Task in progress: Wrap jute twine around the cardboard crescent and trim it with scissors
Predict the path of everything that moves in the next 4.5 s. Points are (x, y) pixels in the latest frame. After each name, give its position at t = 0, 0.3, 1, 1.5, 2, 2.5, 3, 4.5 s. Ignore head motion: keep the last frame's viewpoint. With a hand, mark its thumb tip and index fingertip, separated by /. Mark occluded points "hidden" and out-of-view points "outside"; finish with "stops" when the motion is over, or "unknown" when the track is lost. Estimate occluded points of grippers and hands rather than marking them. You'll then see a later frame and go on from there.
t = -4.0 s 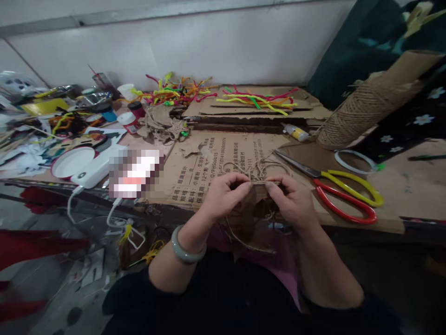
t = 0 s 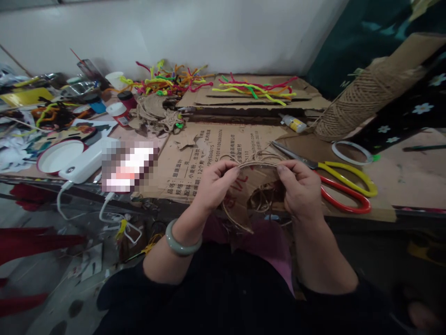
cardboard crescent: (242, 188) (242, 188) (248, 172) (249, 171) (250, 169) (252, 165) (254, 159) (251, 185)
loose jute twine strand: (259, 162) (259, 163) (262, 153) (260, 153) (259, 153) (260, 149) (263, 143) (251, 168)
left hand: (240, 168)/(240, 172) (239, 167)/(240, 172) (234, 162)/(236, 168) (232, 165)/(229, 164) (231, 162)/(229, 162) (231, 163)/(228, 164) (229, 161)/(227, 161) (241, 174)/(241, 177)
right hand: (275, 166)/(273, 169) (274, 167)/(274, 169) (286, 162)/(287, 163) (284, 163)/(285, 164) (283, 163)/(284, 164) (287, 162)/(288, 163) (291, 161)/(294, 161) (260, 170)/(257, 179)

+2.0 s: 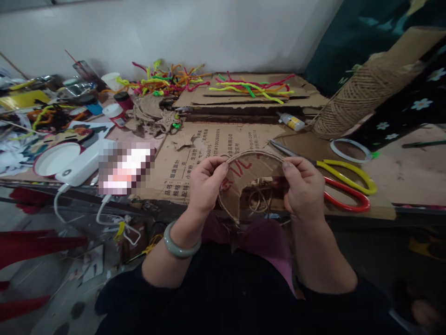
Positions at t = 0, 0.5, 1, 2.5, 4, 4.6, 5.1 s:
cardboard crescent: (247, 168) (249, 165) (251, 159) (249, 185) stops
loose jute twine strand: (256, 153) (257, 149) (260, 142) (248, 168) stops
left hand: (228, 162)/(226, 162) (228, 163)/(225, 164) (225, 161)/(224, 161) (238, 174)/(238, 177) (242, 174)/(244, 176) (245, 175)/(248, 177) (244, 173)/(248, 174)
right hand: (280, 162)/(281, 163) (284, 161)/(286, 162) (289, 160)/(291, 160) (257, 170)/(254, 179) (256, 171)/(249, 174) (255, 173)/(248, 177) (256, 170)/(249, 172)

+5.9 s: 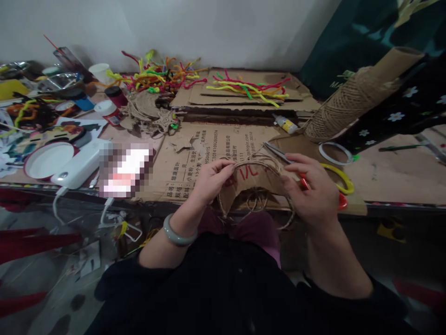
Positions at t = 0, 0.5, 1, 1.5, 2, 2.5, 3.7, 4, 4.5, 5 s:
cardboard crescent: (242, 178) (243, 200) (235, 203) (231, 213) (229, 215) (231, 214) (231, 215) (233, 217) (234, 221) (234, 223)
loose jute twine strand: (263, 163) (256, 172) (262, 172) (253, 168) (251, 168) (252, 168) (253, 167) (256, 170) stops
left hand: (238, 167)/(237, 168) (243, 174)/(242, 175) (239, 174)/(238, 176) (246, 182)/(241, 183) (244, 180)/(239, 182) (244, 179)/(238, 181) (242, 176)/(236, 179) (236, 171)/(228, 174) (238, 170)/(236, 174) (239, 173)/(233, 179)
right hand: (278, 177)/(279, 173) (271, 178)/(263, 173) (279, 177)/(275, 171) (247, 181)/(246, 180) (250, 176)/(245, 178) (248, 175)/(246, 172) (245, 178)/(242, 176) (236, 193)/(241, 199) (236, 201)/(247, 208) (235, 203)/(245, 210)

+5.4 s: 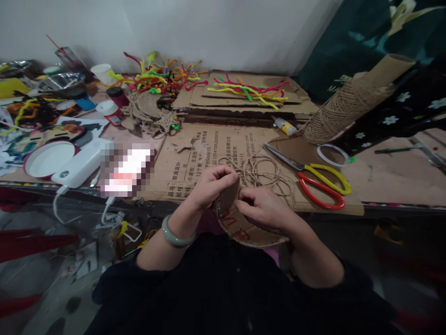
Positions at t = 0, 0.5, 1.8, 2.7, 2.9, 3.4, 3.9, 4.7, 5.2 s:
cardboard crescent: (236, 223) (238, 221) (272, 233) (291, 249) (291, 252) (283, 261) (285, 267) (287, 248) (265, 236)
red and yellow handled scissors: (302, 170) (302, 170) hidden (281, 222) (281, 223) (286, 229) (289, 234) (326, 222) (353, 213)
loose jute twine strand: (259, 173) (260, 171) (257, 178) (261, 177) (261, 177) (263, 179) (264, 179) (269, 181) (269, 181)
left hand: (241, 176)/(234, 182) (240, 176)/(237, 179) (228, 174)/(225, 180) (233, 197)/(230, 195) (233, 198)/(231, 196) (238, 204)/(236, 203) (236, 213)/(237, 207) (233, 201)/(227, 201) (233, 195)/(227, 195)
right hand: (237, 203)/(248, 210) (252, 195)/(256, 204) unknown

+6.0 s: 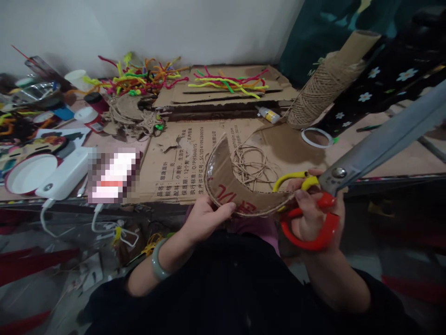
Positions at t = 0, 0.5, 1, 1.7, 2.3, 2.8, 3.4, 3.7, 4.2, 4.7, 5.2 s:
cardboard crescent: (231, 190) (218, 172) (179, 162) (176, 164) (171, 163) (166, 164) (162, 163) (161, 162) (164, 164) stops
red and yellow handled scissors: (339, 173) (320, 173) (292, 202) (290, 216) (295, 219) (297, 222) (300, 220) (300, 221) (298, 221) (297, 220) (295, 220)
left hand: (237, 203)/(239, 207) (245, 213)/(247, 201) (221, 196)/(221, 182) (216, 200)/(214, 191) (217, 203)/(216, 196) (215, 207)/(216, 196) (215, 206)/(214, 199) stops
right hand: (295, 189)/(304, 172) (276, 187)/(286, 174) (280, 230)/(276, 198) (297, 236)/(281, 213) (303, 240)/(285, 215) (306, 246)/(285, 225) (309, 244)/(290, 217) (306, 244)/(289, 221) (306, 243)/(290, 221) (307, 243)/(288, 220) (302, 240)/(288, 217)

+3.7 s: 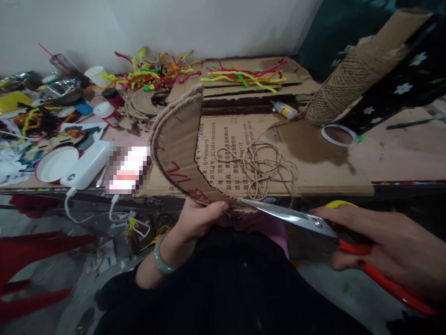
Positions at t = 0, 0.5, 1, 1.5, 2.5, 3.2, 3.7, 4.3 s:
cardboard crescent: (176, 156) (179, 158) (179, 160) (180, 160) (183, 162) (184, 161) (184, 161) (187, 165)
red and yellow handled scissors: (318, 223) (317, 224) (315, 222) (313, 223) (311, 224) (310, 222) (308, 220) (311, 226)
left hand: (229, 203)/(226, 195) (227, 204)/(227, 196) (229, 205)/(228, 194) (230, 206)/(228, 196) (231, 209)/(232, 202) (231, 210)/(235, 204) stops
right hand: (325, 249)/(306, 222) (325, 247)/(308, 223) (325, 247)/(305, 222) (320, 244)/(306, 219) (313, 248)/(297, 220) (319, 246)/(295, 223) (323, 241)/(298, 223) (322, 251)/(297, 231)

